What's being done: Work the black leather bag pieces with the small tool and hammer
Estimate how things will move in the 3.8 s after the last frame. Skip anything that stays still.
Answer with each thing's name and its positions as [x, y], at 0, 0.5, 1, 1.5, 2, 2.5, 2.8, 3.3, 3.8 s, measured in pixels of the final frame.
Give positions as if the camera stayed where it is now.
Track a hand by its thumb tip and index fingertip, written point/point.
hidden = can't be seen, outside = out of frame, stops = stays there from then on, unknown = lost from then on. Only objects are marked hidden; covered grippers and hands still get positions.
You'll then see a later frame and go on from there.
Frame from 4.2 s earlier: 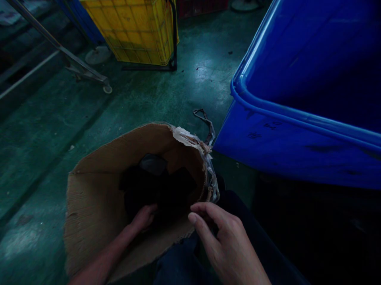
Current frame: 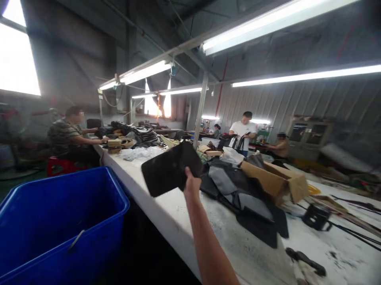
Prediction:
right hand: [184, 168]/[181, 168] [109, 242]/[118, 233] outside outside unknown

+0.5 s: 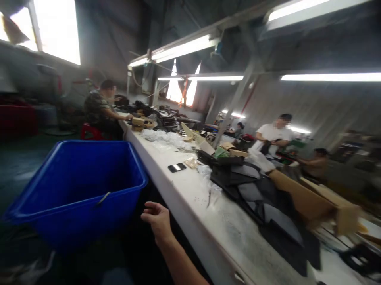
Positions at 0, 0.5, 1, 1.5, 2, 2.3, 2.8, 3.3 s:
right hand: [142, 211]/[148, 204] outside outside unknown

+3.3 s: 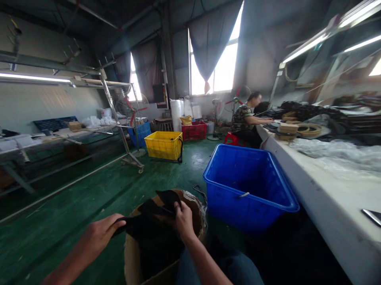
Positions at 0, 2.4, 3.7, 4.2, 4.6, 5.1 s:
right hand: [175, 201]/[172, 206] [228, 206]/[229, 208] [199, 212]/[198, 215] [200, 216]/[200, 217] [202, 210]/[201, 212] [185, 228]/[191, 201]

